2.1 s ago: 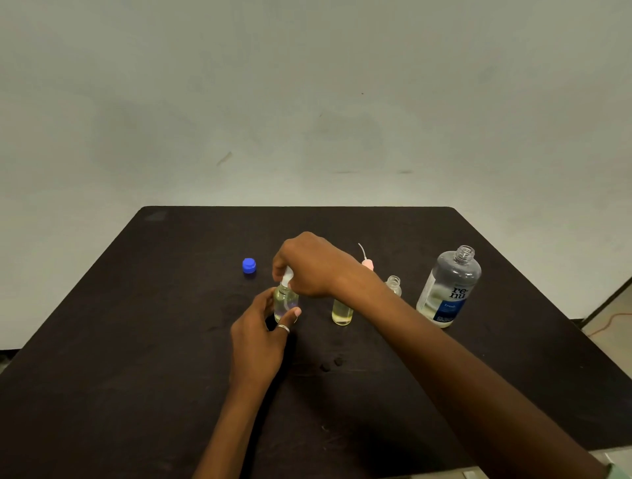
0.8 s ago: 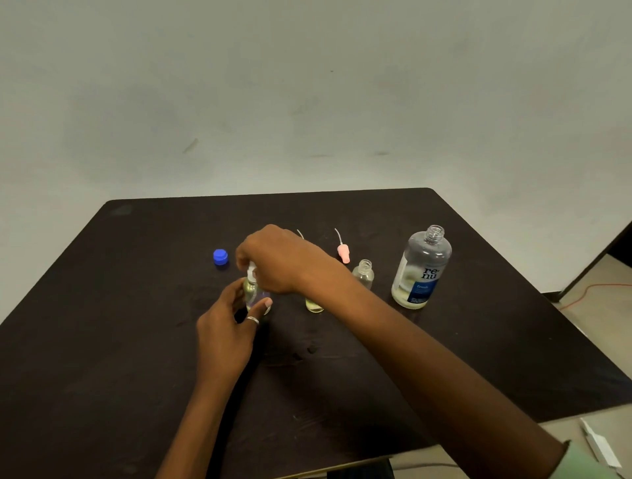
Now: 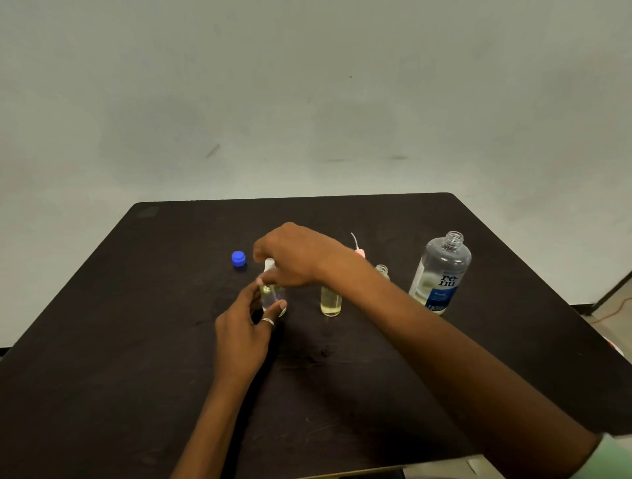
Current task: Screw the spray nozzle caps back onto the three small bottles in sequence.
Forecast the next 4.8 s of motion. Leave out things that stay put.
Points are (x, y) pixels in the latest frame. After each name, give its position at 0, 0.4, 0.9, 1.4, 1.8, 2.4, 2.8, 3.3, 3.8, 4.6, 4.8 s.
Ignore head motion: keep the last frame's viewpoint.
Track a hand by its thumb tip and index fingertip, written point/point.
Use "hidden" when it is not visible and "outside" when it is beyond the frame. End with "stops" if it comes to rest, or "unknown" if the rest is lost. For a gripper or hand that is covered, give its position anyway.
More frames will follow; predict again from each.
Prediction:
purple spray nozzle cap: hidden hidden (323, 255) (323, 255) (323, 255) (321, 261) (333, 239) (357, 196) (344, 229) (335, 265) (335, 266)
left hand: (283, 302)/(270, 279) (283, 302)/(267, 278) (270, 317)/(263, 285) (275, 318)/(268, 286) (295, 327)/(245, 291) (350, 300)/(308, 268) (344, 299)/(333, 279) (343, 299)/(334, 280) (343, 299)/(335, 280) (343, 298)/(337, 284) (344, 298)/(336, 285)
right hand: (258, 277)/(262, 262) (273, 271)/(264, 265) (265, 262)/(273, 271) (248, 261)/(279, 280) (312, 224)/(325, 243) (318, 256)/(314, 248) (330, 256)/(319, 256) (355, 202)/(337, 210) (346, 231)/(332, 230) (340, 266)/(325, 267) (339, 268)/(323, 268)

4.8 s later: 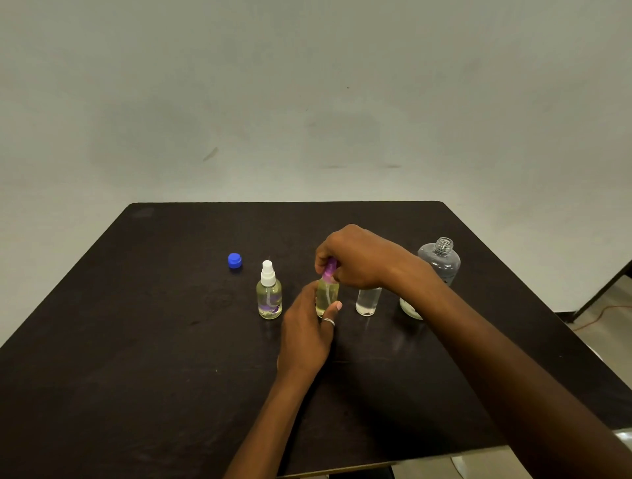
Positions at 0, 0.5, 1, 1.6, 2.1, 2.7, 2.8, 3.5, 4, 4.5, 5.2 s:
left hand: (338, 300)/(331, 287) (337, 302)/(331, 287) (337, 301)/(330, 287) (336, 302)/(328, 281) (336, 302)/(332, 287) (336, 302)/(330, 286) (335, 302)/(328, 285) (334, 301)/(323, 281) (343, 327)/(332, 309) (381, 296)/(360, 273) (381, 298)/(370, 280)
right hand: (334, 270)/(319, 271) (320, 270)/(334, 269) (333, 276)/(319, 275) (315, 272)/(337, 268) (333, 276)/(321, 265) (325, 280)/(324, 273) (324, 277)/(326, 273) (311, 275)/(323, 256) (355, 222)/(357, 224) (346, 249)/(339, 245) (358, 265)/(364, 256)

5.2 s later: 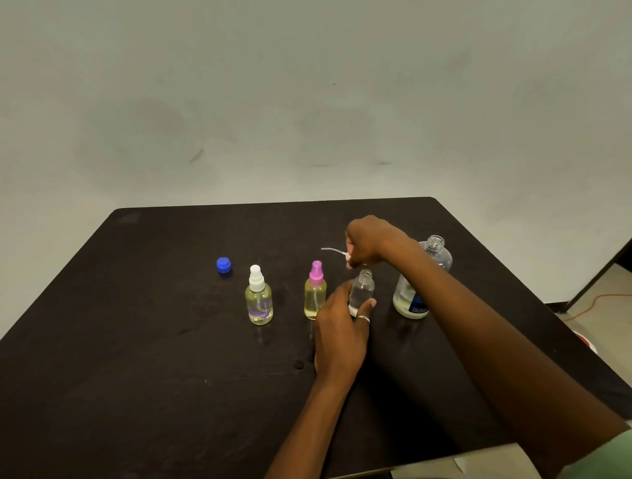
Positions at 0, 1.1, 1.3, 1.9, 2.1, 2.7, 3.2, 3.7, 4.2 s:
peach-pink spray nozzle cap: (351, 255) (368, 261) (365, 270) stops
right hand: (349, 266)/(355, 257) (368, 268)/(357, 263) (368, 275)/(354, 272) (343, 266)/(381, 271) (340, 252)/(381, 269) (366, 273)/(358, 267) (342, 253)/(382, 269) (358, 271)/(360, 267) (363, 281)/(351, 271)

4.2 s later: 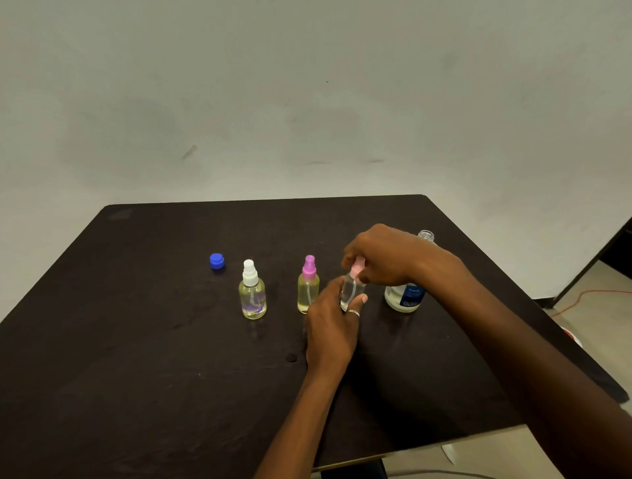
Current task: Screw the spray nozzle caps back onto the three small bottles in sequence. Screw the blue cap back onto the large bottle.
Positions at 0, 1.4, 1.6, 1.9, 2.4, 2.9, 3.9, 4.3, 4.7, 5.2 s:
blue screw cap: (216, 261) (216, 261) (216, 261) (216, 261) (216, 261) (221, 264) (426, 219) (438, 228) (436, 231) (421, 233)
left hand: (363, 295)/(356, 279) (345, 317)/(328, 294) (294, 316)/(275, 295) (242, 313)/(224, 290) (267, 321)/(229, 289) (268, 320)/(231, 289) (393, 347)/(383, 318) (449, 268)/(394, 228) (436, 290)/(401, 254) (424, 289)/(385, 256)
right hand: (356, 275)/(344, 266) (342, 273)/(356, 261) (326, 261)/(359, 249) (260, 233)/(272, 235) (232, 260)/(214, 249) (231, 262)/(222, 261) (425, 223)/(410, 215) (439, 231)/(420, 224) (440, 235)/(419, 230) (423, 236)/(403, 230)

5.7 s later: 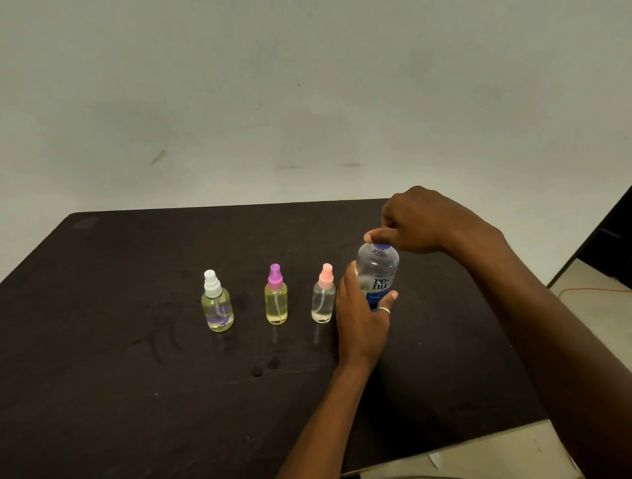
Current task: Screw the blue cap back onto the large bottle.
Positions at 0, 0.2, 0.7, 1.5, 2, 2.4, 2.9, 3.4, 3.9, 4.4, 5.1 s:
right hand: (364, 232)/(400, 239) (358, 225)/(407, 238) (382, 241)/(369, 231) (358, 221)/(408, 239) (385, 237)/(373, 232) (367, 226)/(399, 237) (370, 219)/(395, 232) (389, 244)/(367, 237) (378, 245)/(368, 234) (367, 238)/(391, 244) (362, 232)/(393, 235)

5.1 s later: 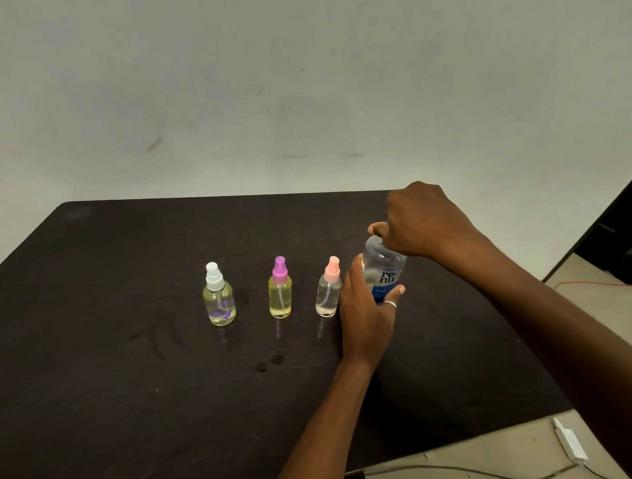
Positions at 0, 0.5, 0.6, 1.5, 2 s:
left hand: (403, 287)/(367, 255) (403, 287)/(368, 254) (404, 287)/(369, 255) (403, 288)/(367, 255) (408, 293)/(345, 254)
right hand: (370, 224)/(404, 227) (372, 212)/(415, 229) (380, 204)/(431, 230) (383, 227)/(390, 226) (380, 226)/(388, 222)

